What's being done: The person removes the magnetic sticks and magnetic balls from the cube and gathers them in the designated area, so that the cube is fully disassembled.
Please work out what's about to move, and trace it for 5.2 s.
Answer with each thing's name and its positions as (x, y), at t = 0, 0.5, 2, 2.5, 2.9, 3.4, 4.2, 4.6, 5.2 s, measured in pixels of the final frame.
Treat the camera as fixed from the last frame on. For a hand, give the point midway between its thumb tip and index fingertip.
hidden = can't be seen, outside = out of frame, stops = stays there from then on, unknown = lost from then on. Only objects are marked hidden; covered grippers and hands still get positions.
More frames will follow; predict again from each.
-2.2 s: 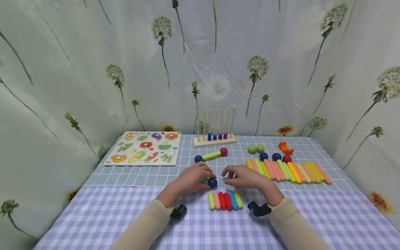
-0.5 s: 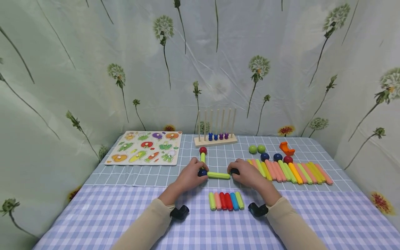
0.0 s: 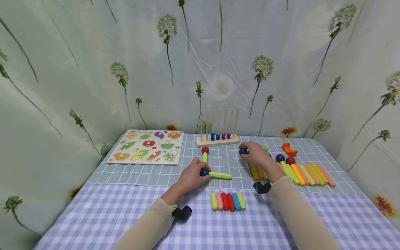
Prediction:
red magnetic ball: (205, 150) (205, 150) (204, 150) (206, 150) (220, 154) (232, 170) (233, 171) (240, 158) (250, 143)
long lime green magnetic stick: (221, 176) (221, 176) (231, 165) (248, 168) (249, 172) stops
long lime green magnetic stick: (205, 158) (204, 158) (204, 159) (206, 159) (213, 163) (217, 170) (217, 173) stops
right hand: (238, 153) (238, 148) (232, 162) (243, 163) (242, 165) (238, 167) (228, 175) (237, 159) (247, 145)

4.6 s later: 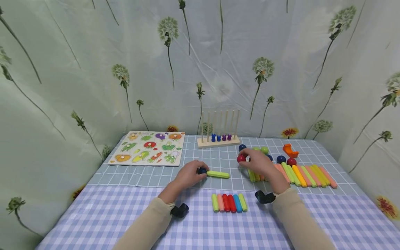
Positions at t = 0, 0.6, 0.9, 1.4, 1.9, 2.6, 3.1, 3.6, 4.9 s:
red magnetic ball: (241, 159) (250, 144) (249, 148) (249, 151) stops
long lime green magnetic stick: (218, 174) (218, 174) (218, 174) (218, 174) (218, 174) (219, 174) (221, 173) (222, 177) (247, 177)
right hand: (238, 160) (248, 147) (248, 149) (246, 148) (234, 172) (227, 179) (227, 176) (223, 178) (238, 173)

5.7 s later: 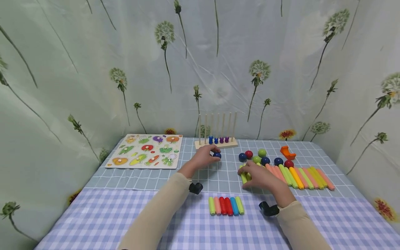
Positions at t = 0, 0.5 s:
dark blue magnetic ball: (217, 156) (230, 154)
left hand: (219, 157) (232, 156)

